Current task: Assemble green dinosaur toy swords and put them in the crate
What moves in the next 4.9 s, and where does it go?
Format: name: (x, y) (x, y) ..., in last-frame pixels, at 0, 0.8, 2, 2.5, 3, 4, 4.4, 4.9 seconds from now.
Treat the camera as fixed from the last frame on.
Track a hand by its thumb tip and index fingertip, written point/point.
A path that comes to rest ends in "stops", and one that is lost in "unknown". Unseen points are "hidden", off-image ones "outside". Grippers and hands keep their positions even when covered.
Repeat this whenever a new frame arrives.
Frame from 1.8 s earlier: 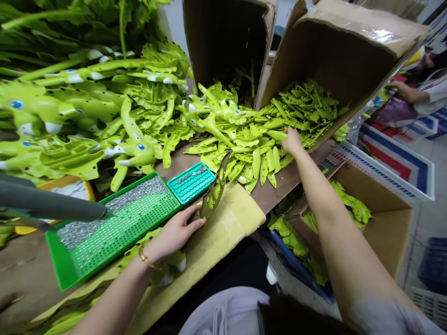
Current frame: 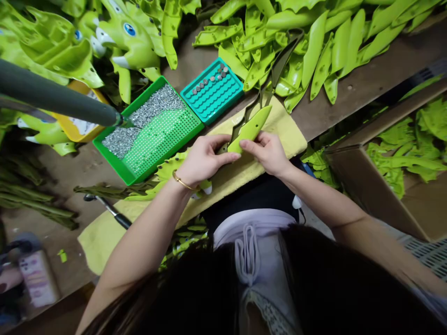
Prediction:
green dinosaur toy sword: (187, 177) (194, 184) (161, 190) (162, 191) (159, 192) (158, 191) stops
curved lime-green cover piece: (250, 130) (247, 134) (213, 155) (211, 156) (212, 159) (215, 154) (208, 155) (209, 158)
grey electric screwdriver: (52, 95) (52, 95) (97, 7) (146, 30) (136, 44) (217, 96) (147, 8) (145, 122)
left hand: (245, 156)/(240, 146) (256, 137)/(242, 142) (206, 175)/(200, 158) (208, 175)/(201, 156) (207, 174)/(201, 158) (208, 172)/(201, 157) (194, 176)/(196, 163) (196, 175)/(194, 170)
right hand: (241, 143)/(238, 144) (264, 112)/(265, 129) (69, 78)/(89, 72) (111, 80)/(118, 74) (83, 70)/(91, 55) (157, 111)/(161, 75) (108, 74)/(126, 63) (108, 134)/(81, 92)

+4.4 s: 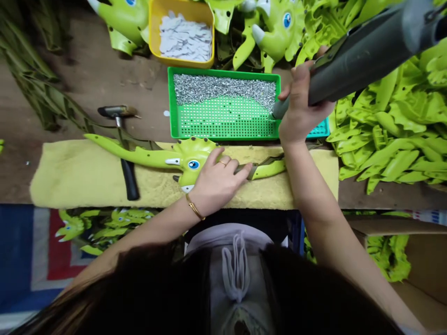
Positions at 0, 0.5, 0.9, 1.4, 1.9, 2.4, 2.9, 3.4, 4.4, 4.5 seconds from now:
green dinosaur toy sword: (198, 163) (196, 162) (197, 162) (198, 164) (197, 163) (197, 162) (199, 162) (201, 166) (209, 169) (209, 166)
curved lime-green cover piece: (271, 169) (268, 172) (263, 172) (267, 171) (268, 171) (269, 172) (271, 170) (264, 174) (262, 181) (270, 177)
grey electric screwdriver: (356, 61) (364, 165) (349, 200) (346, 53) (332, 60) (375, 145) (370, 89) (321, 51) (324, 152) (348, 72)
left hand: (245, 176)/(251, 166) (246, 177)/(242, 169) (247, 177)/(243, 168) (247, 177)/(244, 167) (248, 178)/(244, 168) (248, 178)/(244, 169) (248, 178)/(246, 167) (186, 184)/(180, 178) (202, 187)/(188, 177) (209, 192)/(192, 174)
right hand: (294, 70)/(287, 63) (347, 152)/(371, 116) (255, 182)/(263, 146) (292, 64)/(294, 48) (286, 64)/(292, 63) (312, 155)/(329, 107) (312, 97)/(340, 60) (277, 58)/(290, 48) (268, 150)/(288, 102) (309, 68)/(336, 36)

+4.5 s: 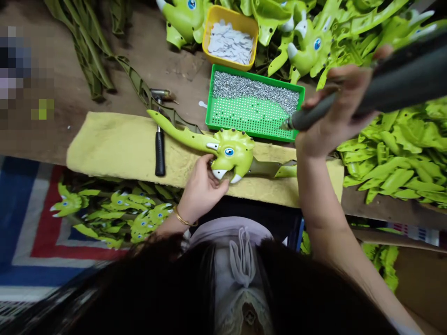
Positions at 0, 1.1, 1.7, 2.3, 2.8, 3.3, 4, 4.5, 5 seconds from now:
green dinosaur toy sword: (234, 154) (244, 160) stops
grey electric screwdriver: (381, 87) (370, 112) (363, 52) (341, 61) (318, 106) (277, 188) (335, 58) (286, 141) (293, 203)
left hand: (230, 178)/(217, 159) (242, 182)/(228, 170) (242, 184)/(227, 170) (243, 184)/(225, 169) (241, 182)/(229, 168) (242, 183)/(229, 168) (243, 182)/(230, 169) (245, 183)/(224, 164) (238, 184)/(224, 168)
right hand: (353, 81)/(371, 63) (308, 129)/(328, 90) (322, 59)/(333, 30) (304, 70)/(323, 46) unknown

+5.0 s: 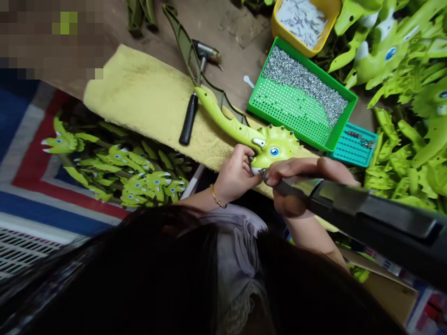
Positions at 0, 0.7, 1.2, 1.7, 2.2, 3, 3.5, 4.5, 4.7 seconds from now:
green dinosaur toy sword: (278, 152) (277, 152) (276, 157) (284, 158) (283, 156) (266, 154) (284, 163) (265, 168) (268, 168)
curved lime-green cover piece: hidden hidden (343, 182) (348, 180) (343, 179) (334, 178) (350, 179) (330, 182) (336, 183)
grey electric screwdriver: (370, 219) (417, 76) outside outside (415, 45) (403, 72) (386, 31) (322, 4) outside
left hand: (261, 176)/(252, 156) (259, 158)/(238, 142) (255, 132)/(240, 124) (256, 133)/(240, 125) (254, 132)/(238, 125) (246, 125)/(232, 123) (237, 117)/(224, 113) (235, 114)/(222, 117) (228, 118)/(216, 111)
right hand: (278, 209)/(312, 158) (364, 81)/(367, 64) (356, 145)/(421, 84) (404, 100)/outside (356, 51)/(364, 42) (294, 93)/(330, 19) (320, 48)/(323, 28) (208, 55)/(208, 58) (239, 26)/(235, 12)

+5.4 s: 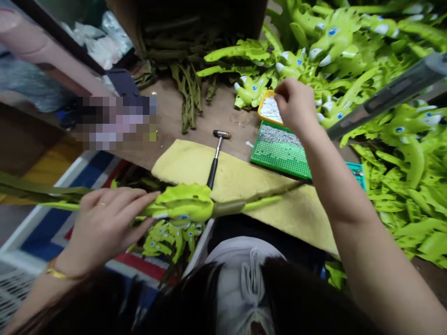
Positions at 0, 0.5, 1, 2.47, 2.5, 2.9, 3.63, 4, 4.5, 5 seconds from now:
green dinosaur toy sword: (185, 205) (161, 203) (157, 202) (164, 173) (164, 174) (154, 187) (151, 209) (173, 217) (165, 209) (169, 201)
curved lime-green cover piece: (262, 203) (239, 143) (221, 127) (173, 83) (174, 83) (167, 89) (151, 98) (174, 94) (151, 73) (172, 100)
left hand: (158, 211)/(168, 200) (156, 214)/(142, 206) (162, 215)/(151, 207) (176, 193)/(190, 197) (177, 193)/(190, 197) (174, 203)/(188, 203) (169, 215)/(167, 222) (189, 214)/(186, 220) (187, 211)/(180, 216) (188, 209)/(187, 215)
right hand: (280, 104)/(277, 103) (271, 121)/(274, 119) (282, 100)/(280, 98) (181, 187)/(184, 178) (181, 187)/(184, 180) (169, 207)/(162, 187) (175, 225)/(180, 199) (180, 238)/(192, 212) (185, 224)/(195, 206) (180, 226)/(190, 199)

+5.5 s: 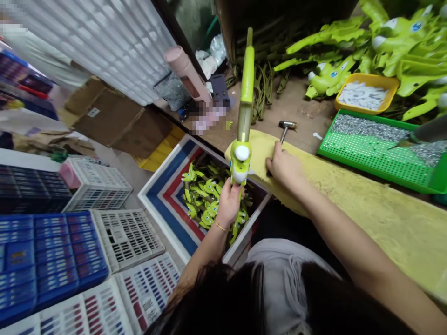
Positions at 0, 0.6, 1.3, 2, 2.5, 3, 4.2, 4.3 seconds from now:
green dinosaur toy sword: (241, 160) (236, 208) (247, 189) (214, 184) (214, 211) (212, 212) hidden hidden
curved lime-green cover piece: (248, 76) (263, 163) (278, 143) (246, 113) hidden hidden hidden hidden
small black-handled hammer: (281, 140) (299, 148) (279, 174) (294, 162) (303, 156) stops
left hand: (239, 182)/(241, 189) (225, 219)/(216, 221) (242, 201)/(234, 205) (217, 199)/(207, 200) (218, 218)/(214, 218) (206, 190)/(202, 186) unknown
right hand: (269, 160)/(276, 147) (313, 168)/(307, 152) (299, 190)/(288, 177) unknown

